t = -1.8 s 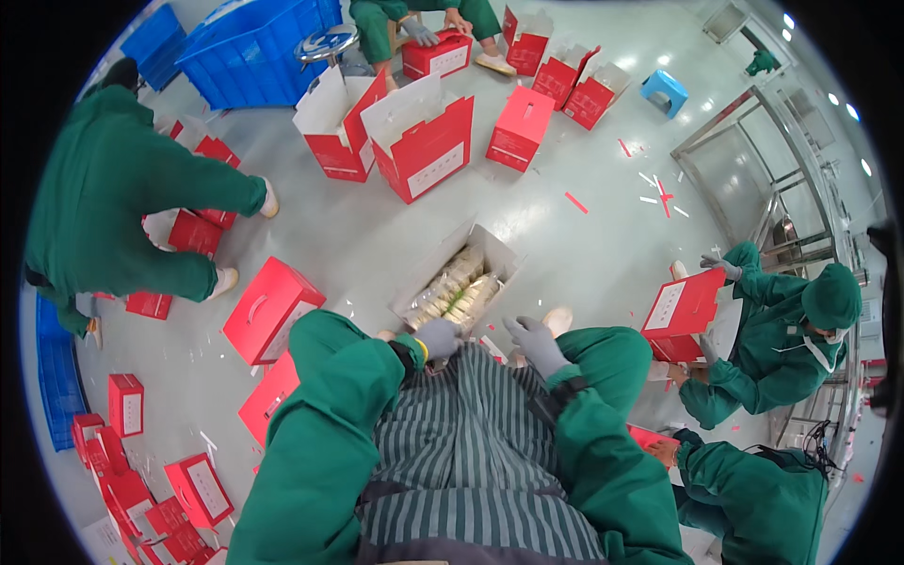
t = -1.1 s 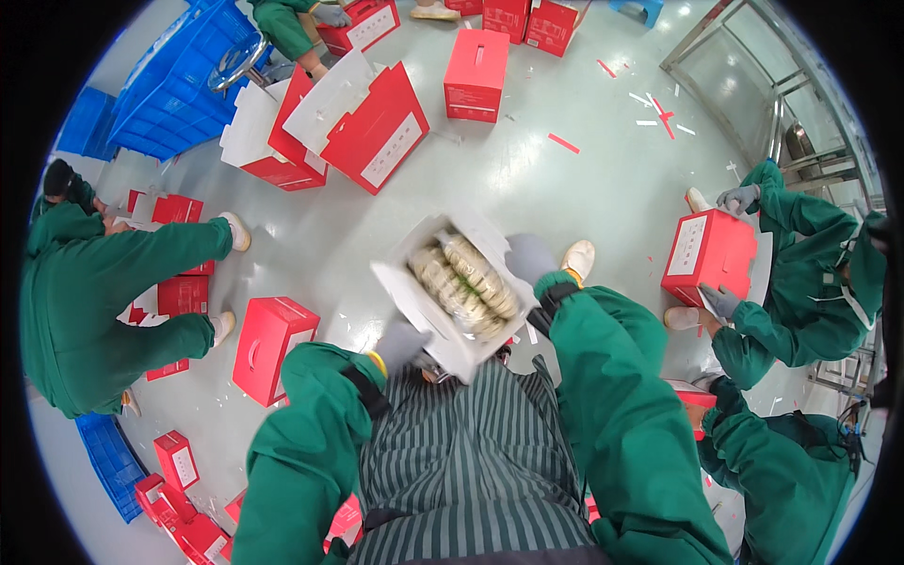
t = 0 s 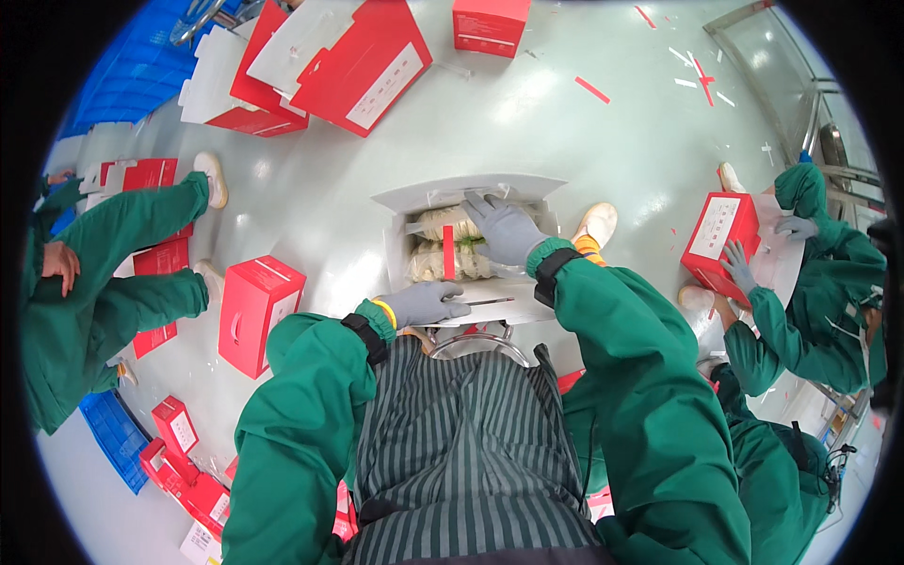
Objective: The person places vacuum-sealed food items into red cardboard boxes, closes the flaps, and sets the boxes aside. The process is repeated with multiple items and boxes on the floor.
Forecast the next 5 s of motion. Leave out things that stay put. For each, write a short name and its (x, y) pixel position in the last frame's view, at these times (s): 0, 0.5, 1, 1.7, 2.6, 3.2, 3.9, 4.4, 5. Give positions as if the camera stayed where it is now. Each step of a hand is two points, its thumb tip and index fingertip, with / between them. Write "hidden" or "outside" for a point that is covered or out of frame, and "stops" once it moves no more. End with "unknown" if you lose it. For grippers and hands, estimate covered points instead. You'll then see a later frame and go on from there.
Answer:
left hand: (467, 310)/(455, 292) (470, 315)/(465, 305) (416, 294)/(418, 280) (411, 260)/(409, 220) (395, 246)/(378, 234) (411, 282)/(426, 240) (363, 190)/(370, 168) (395, 175)/(391, 163) (384, 171)/(381, 157)
right hand: (484, 244)/(466, 202) (494, 241)/(489, 221) (504, 235)/(498, 223) (563, 220)/(567, 214) (516, 258)/(507, 237) (497, 285)/(500, 281) (493, 280)/(497, 274) (498, 249)/(500, 205) (495, 238)/(493, 205)

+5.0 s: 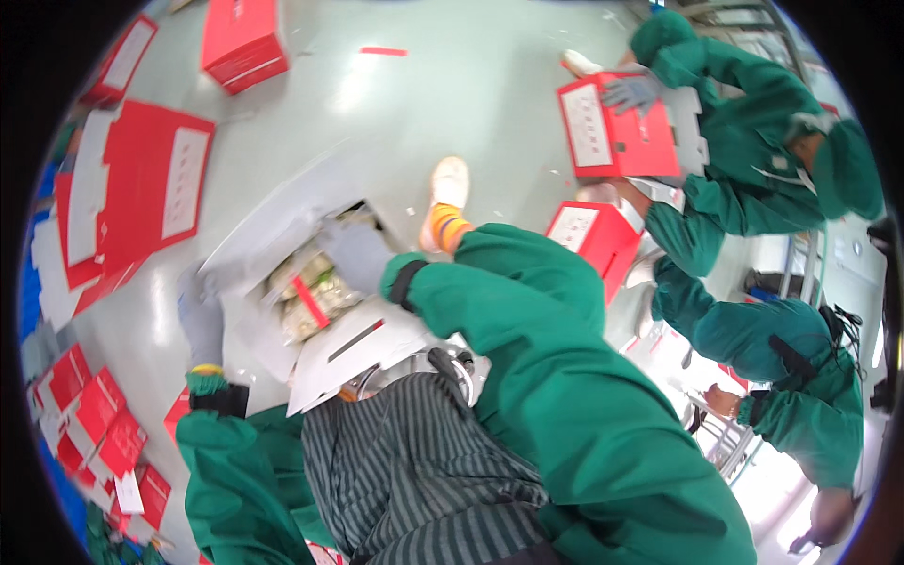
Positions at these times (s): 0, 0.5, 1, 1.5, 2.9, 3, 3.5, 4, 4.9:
red cardboard box with food packs: (318, 282) (314, 282) (321, 285) (322, 281) (339, 291) (333, 294) (329, 293) (329, 286) (321, 282)
left hand: (208, 276)/(201, 264) (204, 285)/(194, 272) (216, 273)/(207, 266) (218, 273)/(212, 263) (316, 343)/(303, 316) (316, 343)/(303, 317) (254, 337)/(244, 322) (276, 322)/(285, 321) (267, 307)/(284, 311)
right hand: (344, 266)/(325, 236) (339, 267)/(320, 237) (320, 303)/(306, 291) (310, 305)/(286, 283) (417, 206)/(421, 196) (405, 218)/(412, 208) (384, 252)/(368, 247) (406, 278)/(372, 266) (353, 246)/(359, 202)

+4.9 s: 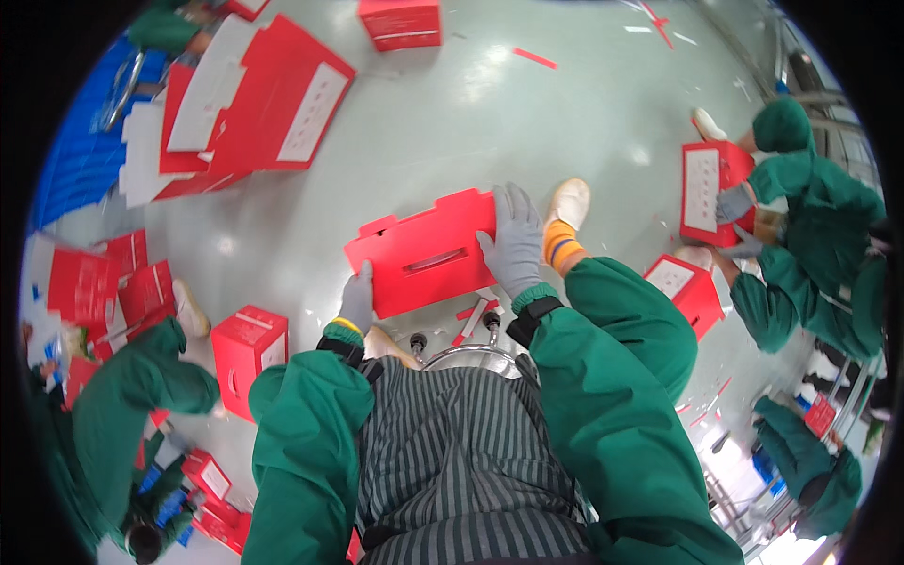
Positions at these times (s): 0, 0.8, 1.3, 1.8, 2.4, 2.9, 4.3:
left hand: (364, 260)/(377, 269) (380, 275)/(389, 281) (381, 271)/(383, 274) (376, 242)/(361, 234) (376, 236)/(367, 232) (377, 236)/(365, 232) (360, 283)/(366, 280)
right hand: (473, 232)/(491, 193) (400, 241)/(394, 226) (398, 231)/(395, 224) (400, 229)/(398, 225) (469, 194)/(480, 190) (463, 204)/(467, 195) (493, 211)/(475, 197)

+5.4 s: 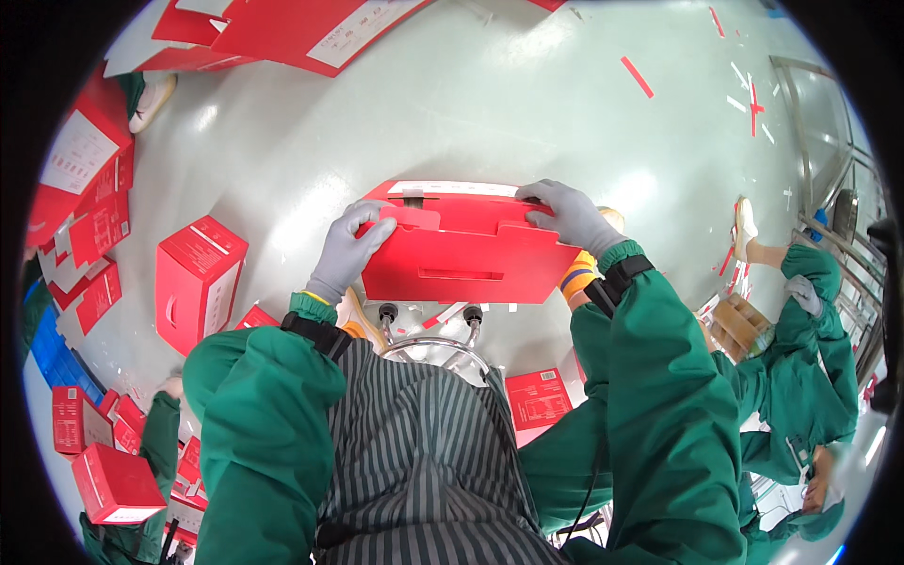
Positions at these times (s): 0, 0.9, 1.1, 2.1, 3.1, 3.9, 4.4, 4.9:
left hand: (389, 225)/(387, 221) (392, 223)/(388, 218) (395, 224)/(389, 216) (390, 214)/(380, 200) (387, 217)/(383, 212) (386, 213)/(381, 203) stops
right hand: (532, 215)/(521, 195) (517, 210)/(519, 196) (531, 176)/(529, 183) (430, 214)/(434, 203) (421, 215)/(421, 212) (517, 210)/(529, 173) (495, 214)/(506, 195) (483, 222)/(497, 208)

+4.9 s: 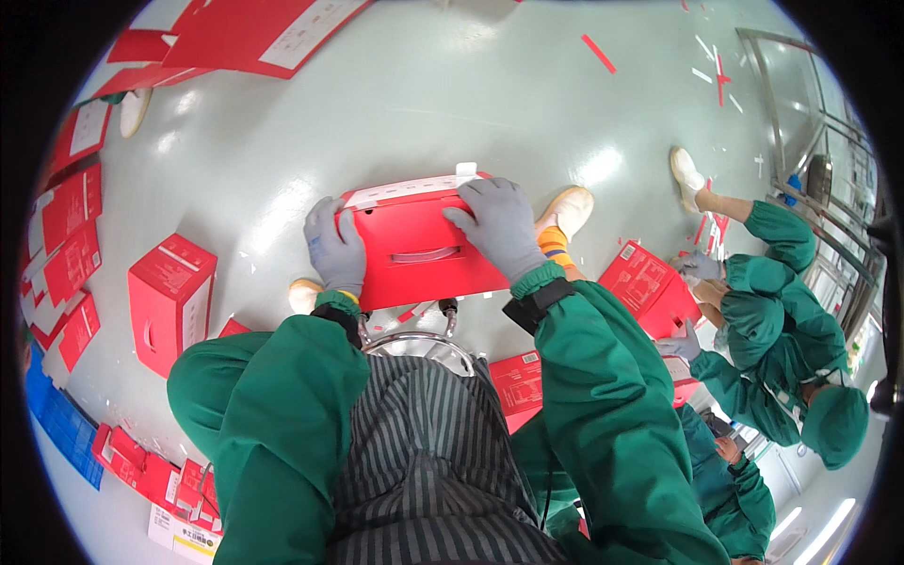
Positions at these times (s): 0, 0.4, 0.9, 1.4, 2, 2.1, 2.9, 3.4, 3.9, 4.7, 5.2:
red cardboard box with food packs: (424, 243) (425, 244) (418, 244) (420, 246) (420, 240) (416, 243) (446, 225) (446, 227) (438, 228) (450, 227) (450, 227)
left hand: (347, 213)/(341, 201) (346, 213)/(339, 201) (332, 208)/(326, 200) (332, 208)/(327, 199) (332, 222)/(324, 215) (336, 222)/(326, 214) (373, 188)/(357, 174) stops
right hand: (451, 210)/(464, 195) (458, 207)/(469, 198) (454, 196)/(463, 196) (469, 204)/(477, 197) (480, 193)/(493, 174) (456, 196)/(462, 169) (417, 184)/(424, 170) (412, 188)/(414, 163) (413, 172)/(414, 163) (515, 184)/(510, 182) (505, 195)/(504, 180)

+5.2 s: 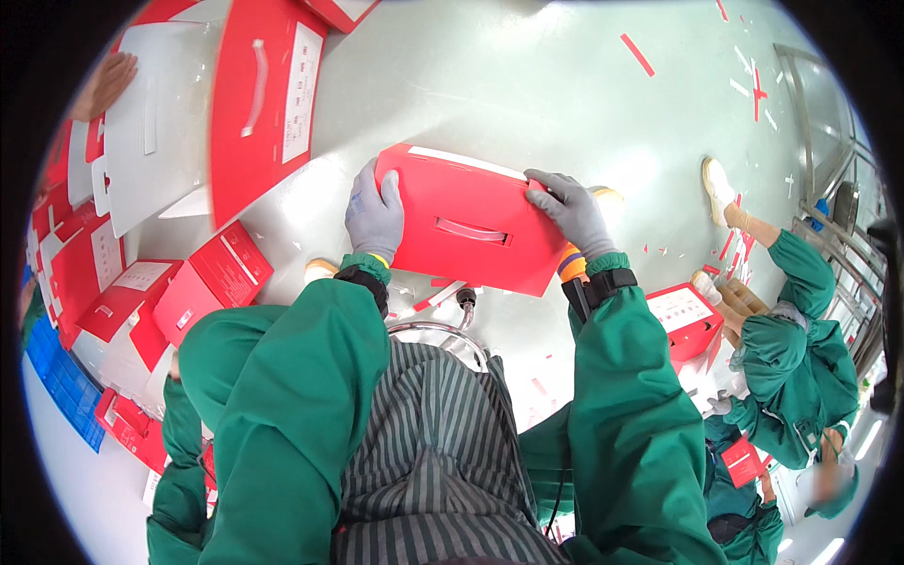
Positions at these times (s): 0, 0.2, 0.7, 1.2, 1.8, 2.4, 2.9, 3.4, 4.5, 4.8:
red cardboard box with food packs: (473, 219) (473, 217) (473, 216) (472, 218) (466, 216) (782, 486) (609, 518) (552, 430) hidden hidden
red cardboard box with food packs: (226, 120) (226, 120) (226, 120) (226, 120) (226, 120) (226, 120) (226, 120) (226, 120) (246, 106) (405, 177)
left hand: (391, 172)/(375, 160) (391, 172)/(376, 159) (391, 171)/(376, 159) (392, 172)/(377, 159) (367, 228)/(355, 199) (256, 272)/(271, 258) (278, 245)/(293, 242) (228, 315)/(245, 291) (245, 389)/(256, 365) (230, 378)/(236, 355)
right hand: (532, 191)/(532, 175) (533, 180)/(532, 175) (541, 183)/(538, 182) (512, 231)/(514, 205) (441, 225)/(462, 223) (796, 516)/(771, 448) (627, 531)/(613, 534) (583, 430)/(576, 428) (334, 153)/(342, 158) (522, 218)/(521, 216)

